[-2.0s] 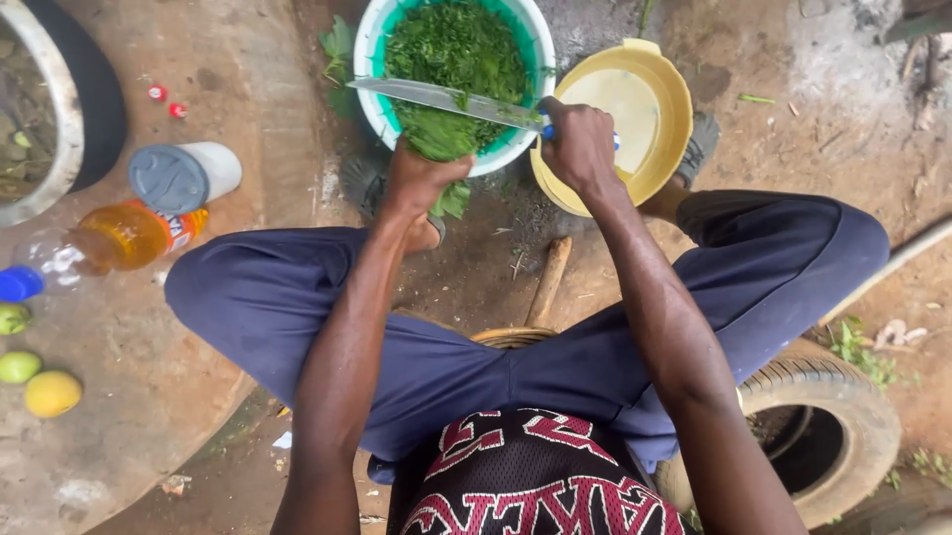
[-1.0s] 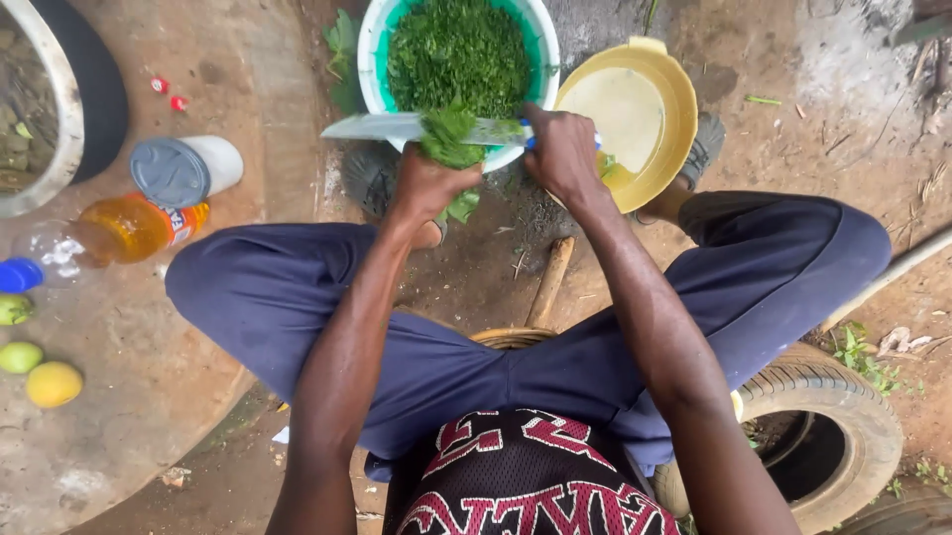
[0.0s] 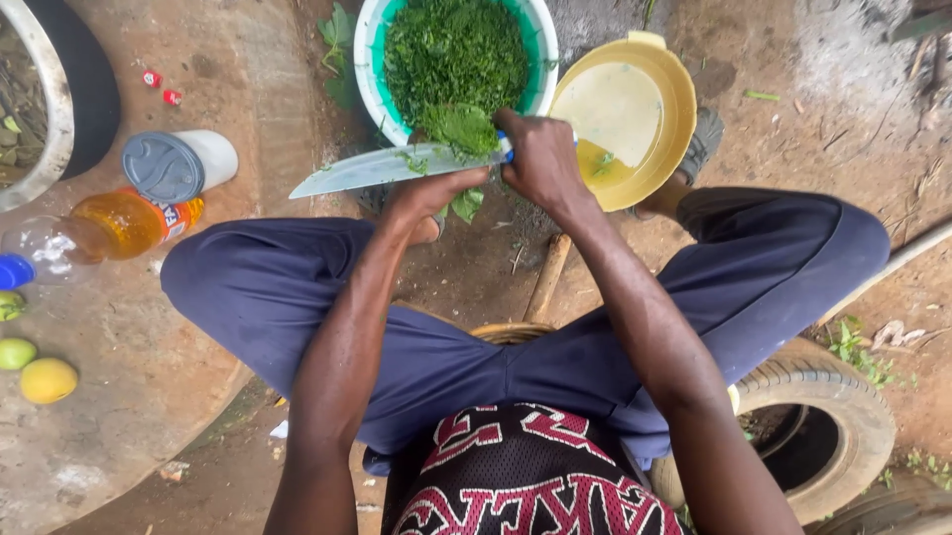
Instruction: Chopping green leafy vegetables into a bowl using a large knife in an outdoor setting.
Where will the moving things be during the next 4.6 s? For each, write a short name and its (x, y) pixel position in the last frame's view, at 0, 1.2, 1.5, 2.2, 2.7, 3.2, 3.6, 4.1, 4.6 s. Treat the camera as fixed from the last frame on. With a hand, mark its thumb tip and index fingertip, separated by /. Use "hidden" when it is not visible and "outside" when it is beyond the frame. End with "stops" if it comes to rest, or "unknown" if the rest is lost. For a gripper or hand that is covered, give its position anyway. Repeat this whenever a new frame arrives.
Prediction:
large knife with blue and white handle: (428, 159) (424, 154) (418, 167) (500, 107) (496, 66) (502, 75) (523, 73) (522, 76) (520, 58)
bunch of green leaves: (458, 137) (441, 127) (448, 129) (452, 144) (468, 147) (492, 173) (485, 155) (476, 153) (442, 128)
left hand: (480, 217)/(465, 178) (465, 157)/(432, 129) (475, 158)/(451, 122) (489, 179)/(467, 137) (485, 176)/(484, 154) (508, 207)/(481, 105) (513, 186)/(498, 111) (504, 176)/(493, 108) (485, 139)/(449, 95)
right hand: (517, 156)/(500, 133) (508, 175)/(496, 153) (505, 173)/(491, 155) (563, 144)/(561, 127) (485, 126)/(484, 120) (481, 136)/(485, 130) (492, 130)/(488, 128) (491, 123)/(499, 121) (483, 130)/(487, 112)

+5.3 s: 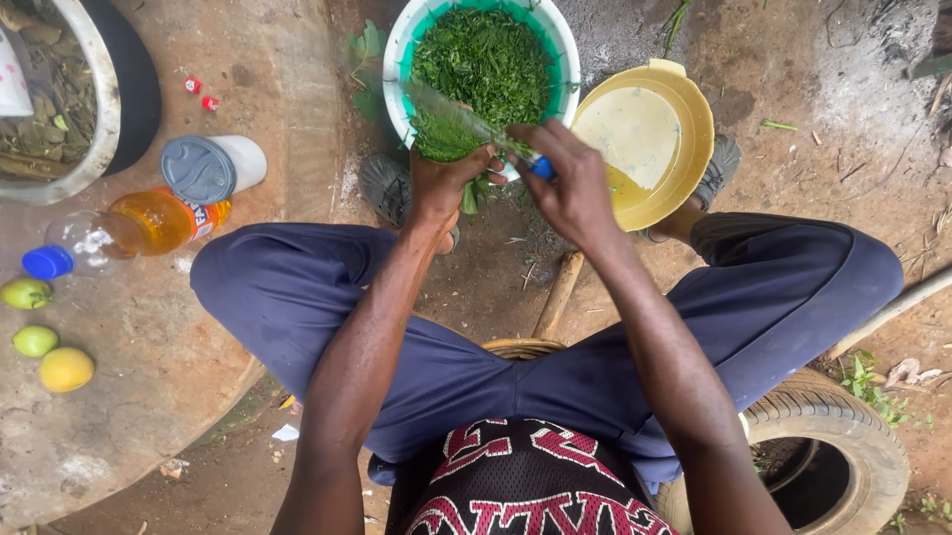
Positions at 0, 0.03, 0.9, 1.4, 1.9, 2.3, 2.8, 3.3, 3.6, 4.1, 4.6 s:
large knife with blue and white handle: (491, 135) (452, 129) (506, 173) (504, 169) (529, 148) (539, 147) (500, 164) (508, 155) (511, 146) (450, 188) (457, 175)
bunch of green leaves: (448, 140) (449, 142) (471, 150) (491, 154) (484, 157) (475, 152) (476, 140) (487, 156) (471, 150) (479, 148) (494, 151)
left hand: (494, 155)/(469, 115) (496, 156)/(472, 112) (471, 208)/(476, 183) (515, 183)/(520, 128) (500, 184)/(510, 126) (494, 178)/(497, 121) (498, 183)/(495, 144) (508, 182)/(505, 127) (503, 169)/(490, 128) (505, 164)/(502, 135) (517, 175)/(515, 126)
right hand: (511, 163)/(507, 141) (519, 163)/(510, 138) (571, 158)/(541, 139) (581, 165)/(553, 132) (596, 162)/(572, 138) (600, 172)/(584, 146) (566, 182)/(545, 157) (569, 181)/(551, 155) (572, 181)/(554, 161) (530, 189)/(504, 164) (540, 178)/(516, 154)

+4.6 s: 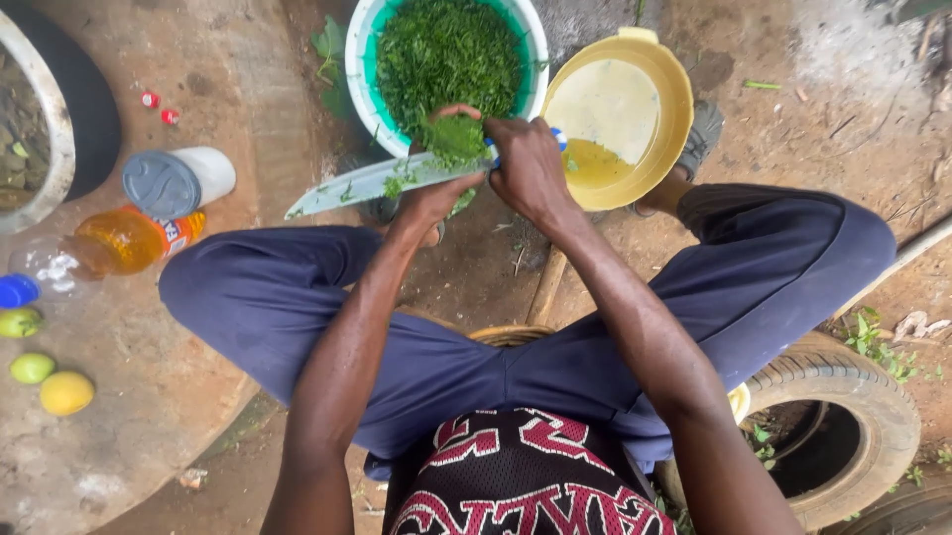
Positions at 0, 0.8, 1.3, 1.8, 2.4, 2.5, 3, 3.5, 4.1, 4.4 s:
large knife with blue and white handle: (424, 169) (480, 138) (442, 147) (442, 178) (478, 147) (481, 147) (492, 131) (418, 152) stops
bunch of green leaves: (454, 141) (432, 140) (423, 132) (435, 142) (452, 153) (455, 151) (425, 139) (417, 134) (417, 126) (435, 133)
left hand: (482, 163)/(471, 113) (466, 170)/(454, 144) (466, 157)/(441, 107) (464, 166)/(453, 141) (474, 172)/(471, 125) (476, 172)/(474, 123) (463, 163)/(448, 119) (454, 166)/(432, 114) (458, 151)/(424, 98) (459, 146)/(432, 102)
right hand: (509, 164)/(482, 142) (540, 163)/(532, 147) (506, 173)/(491, 152) (522, 165)/(487, 147) (550, 151)/(528, 134) (551, 154)/(527, 130) (554, 159)/(545, 151) (486, 181)/(477, 156) stops

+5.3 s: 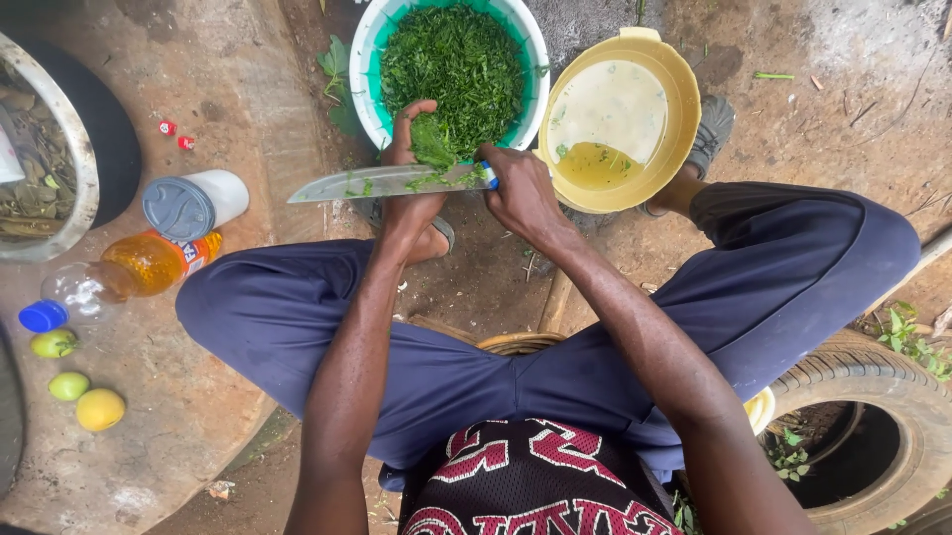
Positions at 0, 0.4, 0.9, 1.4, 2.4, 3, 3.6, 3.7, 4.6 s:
large knife with blue and white handle: (419, 180) (434, 157) (414, 193) (422, 180) (484, 143) (423, 177) (432, 206) (442, 199) (422, 194)
bunch of green leaves: (431, 141) (447, 153) (436, 143) (445, 146) (427, 149) (428, 139) (452, 156) stops
left hand: (464, 157)/(433, 105) (469, 172)/(448, 110) (463, 163)/(429, 100) (469, 170)/(447, 106) (457, 172)/(437, 153) (454, 162)/(426, 105) (476, 206)/(469, 132) (466, 207)/(467, 130) (475, 174)/(454, 119)
right hand: (503, 184)/(482, 162) (511, 164)/(490, 150) (489, 183)/(470, 162) (507, 169)/(476, 145) (545, 167)/(531, 147) (504, 172)/(478, 156) (503, 180)/(480, 161) (513, 177)/(492, 158) (517, 178)/(483, 157)

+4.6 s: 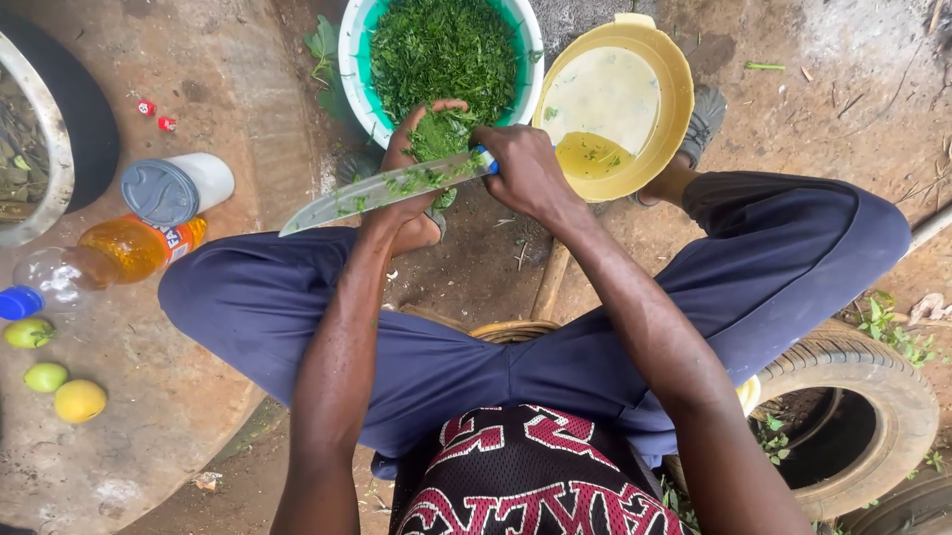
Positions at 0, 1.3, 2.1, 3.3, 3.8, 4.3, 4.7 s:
large knife with blue and white handle: (414, 181) (455, 79) (466, 75) (422, 181) (428, 165) (416, 135) (431, 147)
bunch of green leaves: (440, 138) (414, 123) (410, 125) (430, 127) (450, 128) (412, 116) (422, 129)
left hand: (468, 161)/(446, 104) (446, 126)/(419, 93) (456, 132)/(441, 100) (421, 101)/(449, 96) (484, 152)/(453, 99) (448, 140)/(432, 112) (458, 153)/(432, 101)
right hand: (510, 165)/(475, 144) (447, 161)/(449, 130) (464, 142)/(456, 117) (507, 162)/(483, 135) (513, 138)/(481, 122) (501, 149)/(484, 126) (500, 152)/(481, 123)

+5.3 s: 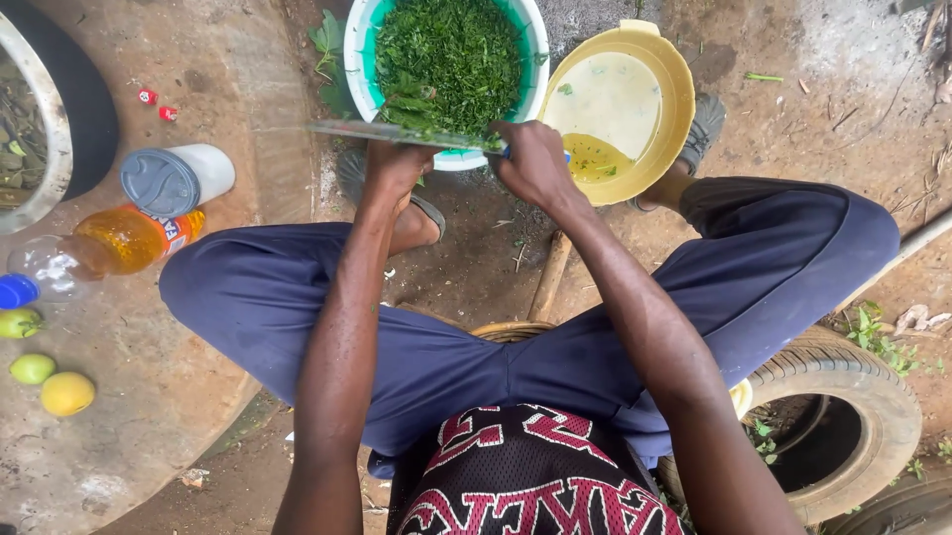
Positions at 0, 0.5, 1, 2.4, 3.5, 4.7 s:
large knife with blue and white handle: (439, 140) (428, 156) (487, 137) (439, 170) (468, 146) (419, 170)
bunch of green leaves: (408, 122) (432, 131) (430, 131) (449, 140) (439, 136) (436, 126)
left hand: (440, 138)/(430, 123) (461, 138)/(443, 106) (458, 153)/(456, 132) (483, 152)/(473, 126) (463, 162)/(469, 128) (469, 133)/(458, 88)
right hand: (502, 159)/(486, 142) (503, 163)/(481, 143) (540, 156)/(530, 156) (513, 167)/(488, 143) (537, 160)/(525, 157) (490, 164)/(476, 141)

